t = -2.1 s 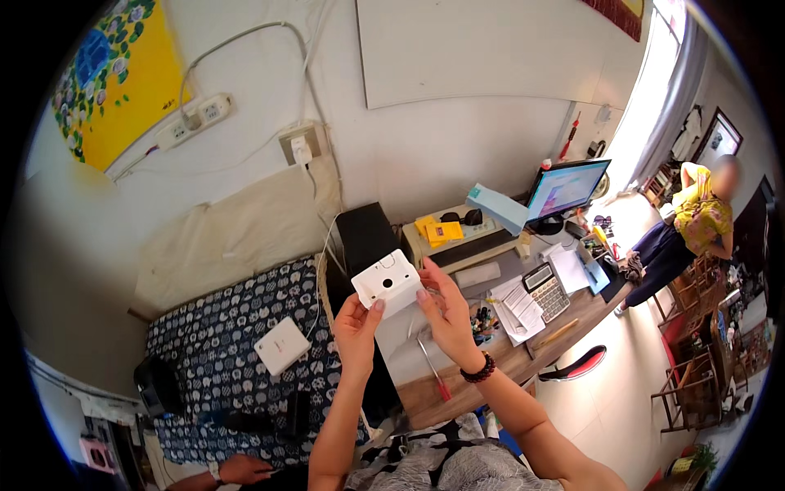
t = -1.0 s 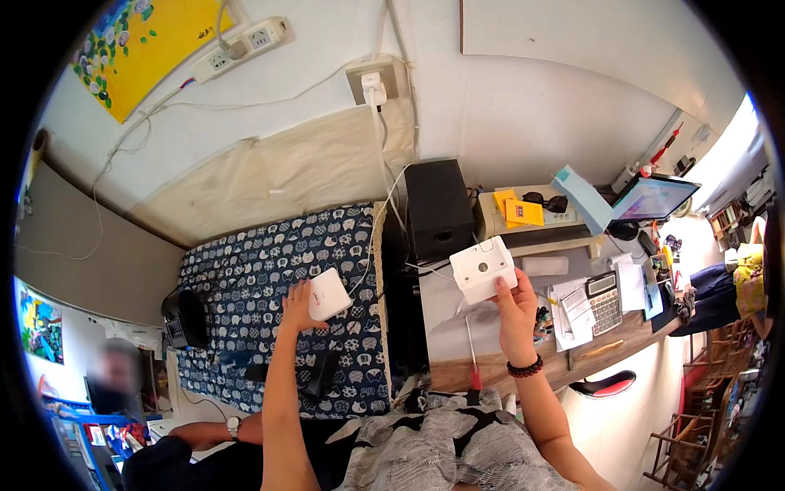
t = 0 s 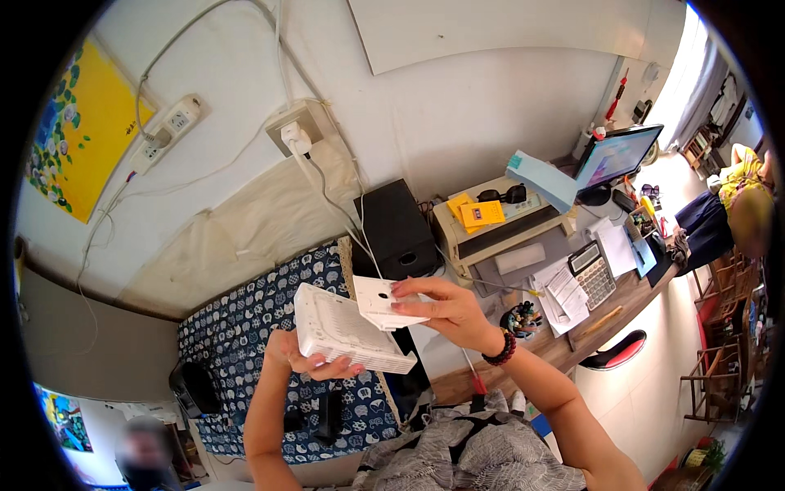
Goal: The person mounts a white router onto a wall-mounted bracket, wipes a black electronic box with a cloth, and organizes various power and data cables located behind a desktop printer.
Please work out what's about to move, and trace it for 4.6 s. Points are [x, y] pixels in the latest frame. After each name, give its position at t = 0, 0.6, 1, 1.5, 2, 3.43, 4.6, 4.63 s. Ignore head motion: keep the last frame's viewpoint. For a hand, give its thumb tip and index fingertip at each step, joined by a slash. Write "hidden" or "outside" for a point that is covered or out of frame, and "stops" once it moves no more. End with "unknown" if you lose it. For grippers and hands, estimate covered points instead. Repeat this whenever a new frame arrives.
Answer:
white mounting bracket: [386, 302] [372, 311] [367, 314] [405, 299] [393, 314] [399, 351] stops
white router: [343, 335] [342, 336] [350, 339] [359, 335] [363, 339] [367, 347] [363, 350] [362, 351]
white cable with blue connector: [367, 242] [374, 244] [376, 248] [371, 240] [367, 227] [371, 228] [379, 232] [378, 233]
left hand: [348, 341]/[360, 358] [337, 350]/[332, 367] [361, 341]/[369, 368] [366, 333]/[381, 370] [371, 329]/[392, 376] [375, 329]/[399, 386] [316, 298]/[345, 327] [314, 310]/[342, 323]
right hand: [416, 318]/[397, 309] [399, 337]/[379, 323] [398, 338]/[376, 325] [429, 301]/[421, 270] [384, 307]/[379, 298] [378, 314]/[375, 292] [357, 308]/[352, 288] [356, 310]/[350, 289]

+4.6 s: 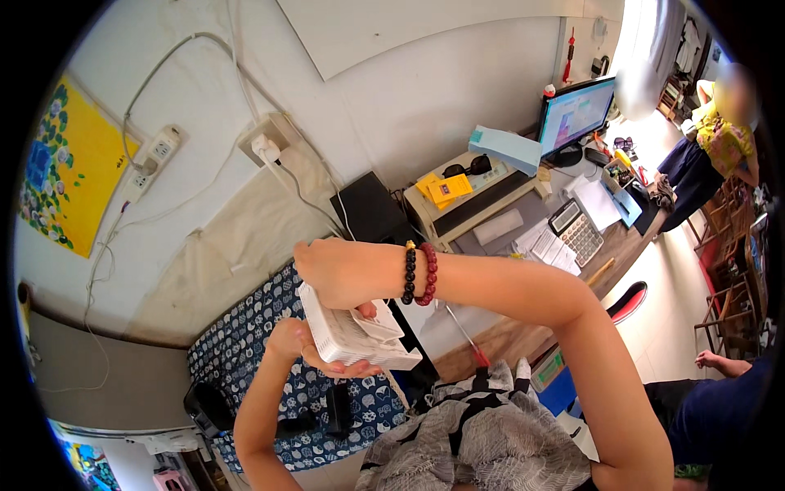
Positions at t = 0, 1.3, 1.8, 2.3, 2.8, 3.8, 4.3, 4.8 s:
white mounting bracket: [378, 323] hidden [340, 335] [331, 359] [331, 341] [323, 296] stops
white router: [351, 335] [342, 308] [321, 333] [331, 357] [334, 342] [342, 304] [339, 300] [332, 298]
white cable with blue connector: [347, 221] hidden [349, 250] [373, 298] [380, 284] [374, 238] [386, 241] [384, 241]
thin white power cable: hidden hidden hidden [410, 280] [440, 302] [396, 285] [359, 301] [359, 301]
left hand: [300, 302]/[326, 309] [381, 320]/[327, 299] [328, 341]/[297, 339] [319, 364]/[305, 361] [316, 349]/[311, 340] [309, 307]/[321, 289] [307, 304]/[316, 283] [303, 305]/[308, 284]
right hand: [330, 288]/[322, 269] [358, 276]/[348, 244] [368, 303]/[358, 296] [511, 353]/[515, 353] [449, 316]/[444, 308] [423, 284]/[418, 276] [379, 295]/[380, 292] [375, 296]/[373, 291]

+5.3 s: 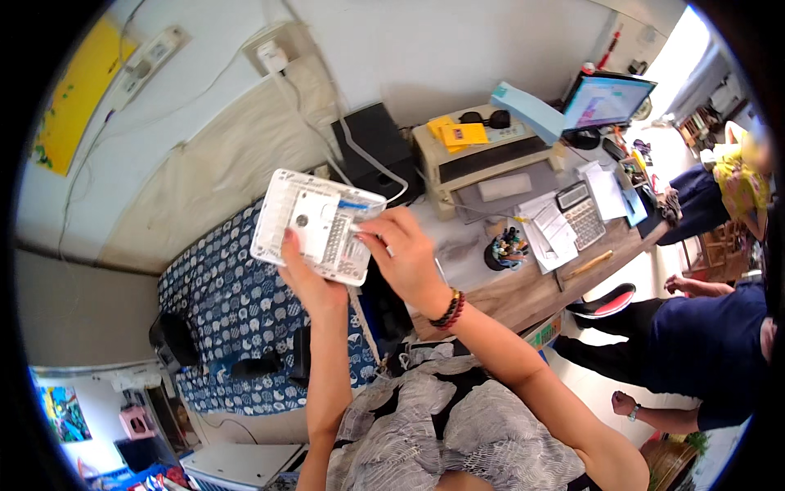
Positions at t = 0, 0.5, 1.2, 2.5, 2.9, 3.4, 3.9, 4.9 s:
white mounting bracket: [309, 222] [291, 234] [278, 241] [315, 157] [318, 154] [307, 148] [303, 152] [341, 116]
white router: [316, 226] [308, 235] [294, 243] [321, 167] [319, 165] [312, 159] [311, 163] [326, 124]
white cable with blue connector: [390, 173] [365, 183] [360, 191] [374, 142] [368, 145] [365, 137] [364, 136] [406, 152]
gray network cable: [488, 214] [488, 214] [492, 209] [422, 153] [424, 158] [422, 157] [422, 157] [404, 124]
left hand: [285, 234]/[288, 215] [273, 241]/[286, 219] [262, 248]/[274, 231] [297, 159]/[303, 153] [299, 156]/[295, 151] [290, 151]/[289, 143] [285, 157]/[293, 145] [324, 122]/[307, 119]
right hand: [365, 238]/[365, 228] [371, 257]/[372, 233] [510, 213]/[512, 204] [360, 188]/[361, 185] [357, 191]/[355, 184] [356, 184]/[361, 180] [355, 182]/[362, 182] [356, 168]/[354, 117]

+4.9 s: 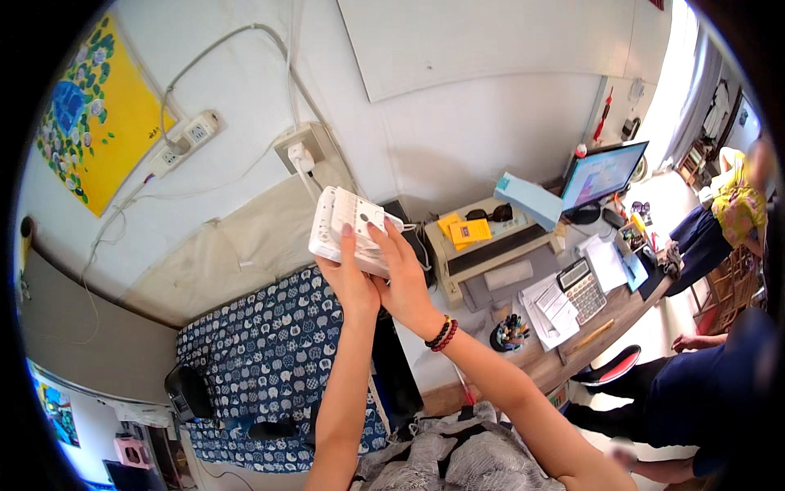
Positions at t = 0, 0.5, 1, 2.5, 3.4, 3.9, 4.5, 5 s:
white mounting bracket: [364, 225] [418, 134] hidden hidden hidden hidden hidden hidden
white router: [352, 232] [413, 173] [442, 82] stops
gray network cable: [418, 233] [431, 165] stops
left hand: [350, 230]/[336, 223] [407, 177]/[385, 144] [441, 81]/[418, 72] [422, 90]/[404, 96] [389, 369]/[381, 360] [385, 385]/[376, 375] [408, 380]/[403, 367] [392, 354]/[385, 342]
right hand: [377, 270]/[376, 228] [439, 209]/[438, 161] [459, 92]/[455, 82] [449, 86]/[464, 89] [412, 106]/[449, 57] [420, 206]/[433, 176] [410, 246]/[421, 245] [408, 239]/[411, 241]

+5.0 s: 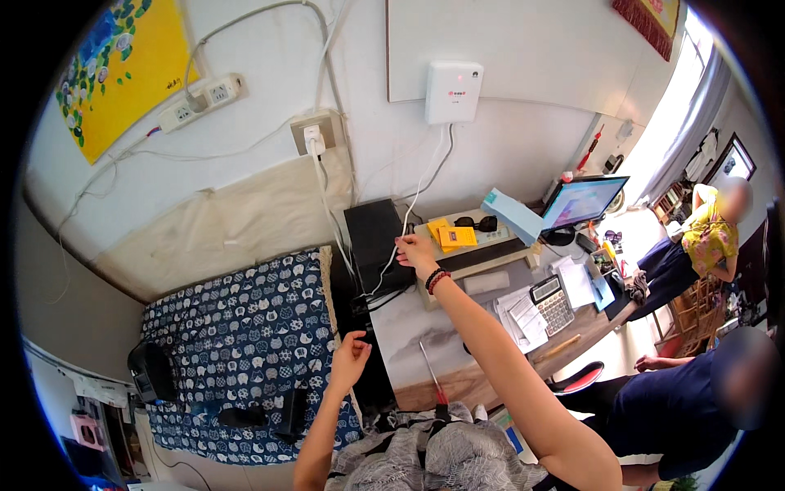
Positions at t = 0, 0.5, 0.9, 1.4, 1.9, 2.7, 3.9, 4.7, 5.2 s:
black electronic box: [378, 247] [378, 247] [378, 247] [383, 242] [375, 242] [383, 338] [378, 356] [378, 354] [409, 370]
red-handled screwdriver: [433, 374] [433, 374] [433, 374] [433, 374] [433, 374] hidden [432, 375] [469, 362] [469, 362]
white cable with blue connector: [399, 245] [355, 208] [359, 194] [379, 239] stops
left hand: [370, 347]/[364, 334] [359, 297]/[355, 288] [338, 276]/[337, 274] [366, 255]/[362, 259] [362, 251]/[350, 244] [373, 373]/[354, 361] [369, 388]/[347, 374] [366, 388]/[346, 372] [393, 405]/[372, 387]
right hand: [396, 237]/[398, 240] [352, 214]/[349, 212] [360, 195]/[356, 194] [402, 241]/[408, 232] [394, 246]/[396, 246] [410, 359]/[419, 338] [433, 386]/[443, 382] [413, 384]/[412, 361] [440, 410]/[443, 388]

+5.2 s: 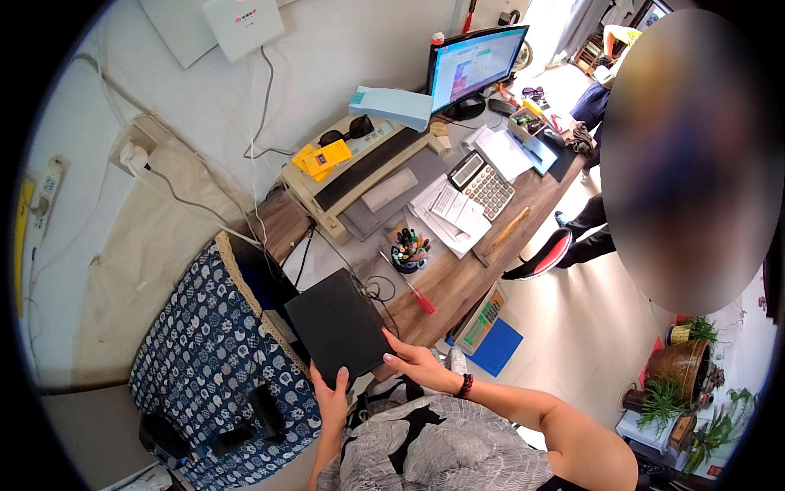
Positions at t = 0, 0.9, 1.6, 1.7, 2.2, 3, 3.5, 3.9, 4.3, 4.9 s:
black electronic box: [337, 325] [364, 331] [357, 333] stops
pen holder with pens: [408, 250] [413, 254] [451, 242] [482, 223] [546, 187] stops
left hand: [342, 368]/[319, 355] [375, 377]/[343, 360] [358, 364]/[323, 355] [360, 362]/[323, 354] [358, 365]/[319, 360] [358, 365]/[321, 351] [362, 388]/[322, 365] [357, 399]/[329, 382] [494, 333]/[497, 322] [595, 285]/[595, 269]
right hand: [388, 358]/[385, 329] [408, 279]/[432, 246] [438, 255]/[461, 229] [468, 236]/[494, 215] [531, 186]/[557, 187] [517, 244]/[533, 232] [510, 412]/[513, 410] [507, 418]/[516, 410] [526, 433]/[526, 432] [576, 161]/[583, 153]

